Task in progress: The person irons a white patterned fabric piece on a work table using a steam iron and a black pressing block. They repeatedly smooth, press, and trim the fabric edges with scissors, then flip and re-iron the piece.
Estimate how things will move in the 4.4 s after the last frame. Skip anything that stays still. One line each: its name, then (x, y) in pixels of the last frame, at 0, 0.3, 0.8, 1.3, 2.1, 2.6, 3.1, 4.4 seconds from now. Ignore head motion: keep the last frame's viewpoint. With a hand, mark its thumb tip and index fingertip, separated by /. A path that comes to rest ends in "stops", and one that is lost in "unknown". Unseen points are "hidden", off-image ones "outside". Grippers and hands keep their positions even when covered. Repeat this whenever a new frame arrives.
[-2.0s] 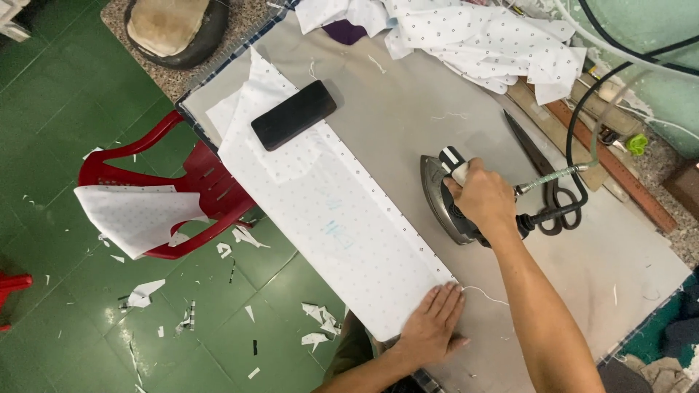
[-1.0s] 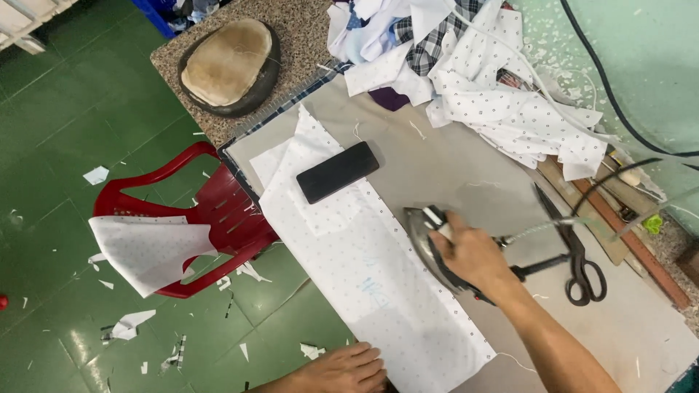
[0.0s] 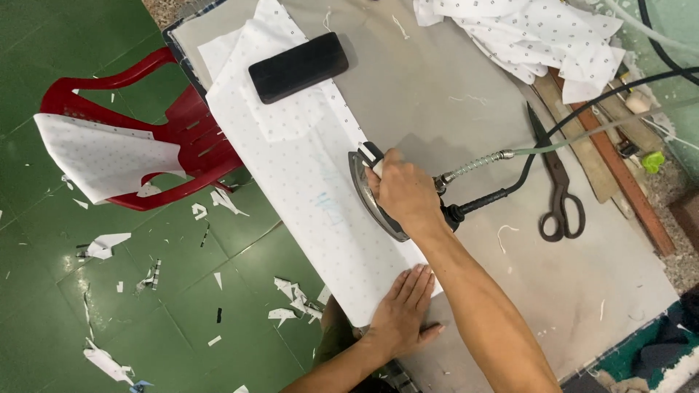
steam iron: (389, 194) (389, 200) (392, 200) (392, 201) (393, 203) (417, 242) (442, 280) (444, 289)
left hand: (444, 328)/(433, 276) (451, 368)/(454, 340) (450, 320)/(441, 276) (457, 322)/(447, 276) (456, 326)/(447, 282) (462, 356)/(456, 308) (410, 368)/(390, 321) outside
right hand: (368, 169)/(392, 173) (373, 175)/(397, 181) (379, 178)/(388, 159) (376, 177)/(389, 171) (372, 179)/(395, 182) (400, 218)/(424, 222) (428, 254)/(450, 262) (430, 267)/(456, 275)

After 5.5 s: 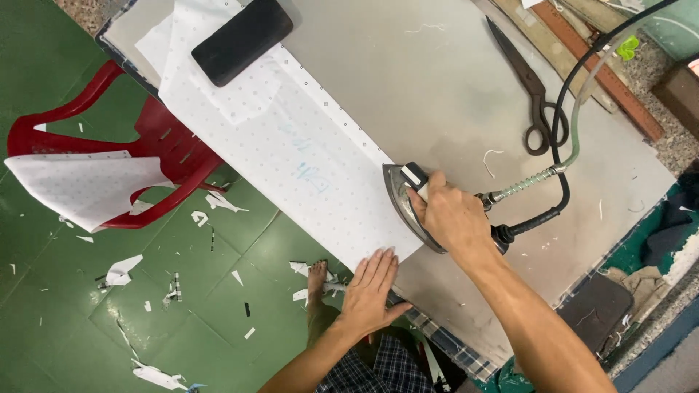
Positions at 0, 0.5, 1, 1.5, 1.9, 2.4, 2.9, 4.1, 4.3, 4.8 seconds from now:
steam iron: (426, 207) (426, 209) (442, 243) (446, 240) (446, 226) (427, 260) (430, 263) (421, 267) (421, 268) (436, 260)
black pressing block: (242, 42) (242, 42) (242, 42) (242, 42) (242, 42) (242, 42) (252, 38) (396, 163) stops
left hand: (414, 306)/(396, 259) (403, 317)/(395, 270) (393, 327)/(393, 279) (388, 328)/(390, 279) (377, 338)/(391, 291) (319, 269)/(341, 247) (258, 62)/(249, 24) (391, 187)/(410, 168) stops
right hand: (409, 192)/(438, 193) (418, 177)/(440, 191) (441, 216)/(455, 232) (449, 210)/(464, 233) (456, 188)/(467, 209) (450, 230)/(449, 256) (453, 235)/(457, 256) (444, 241)/(446, 263) (441, 241)/(443, 265) (457, 235)/(460, 261)

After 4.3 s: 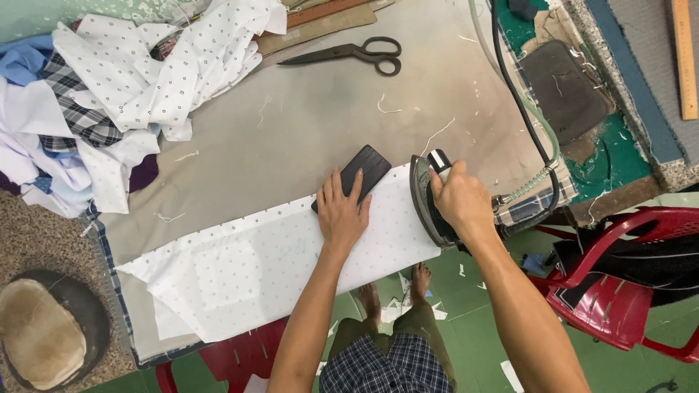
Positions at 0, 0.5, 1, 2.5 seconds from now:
steam iron: (446, 201) (445, 186) (458, 145) (478, 72)
black pressing block: (352, 181) (351, 179) (414, 186) (415, 125)
large dark tailor's scissors: (348, 52) (348, 52) (348, 52) (498, 161)
left hand: (369, 194)/(361, 171) (367, 193)/(360, 171) (434, 201)/(412, 176) (432, 133)/(406, 113)
right hand: (429, 176)/(451, 182) (431, 161)/(454, 167) (444, 118)/(469, 119) (510, 208)/(500, 197)

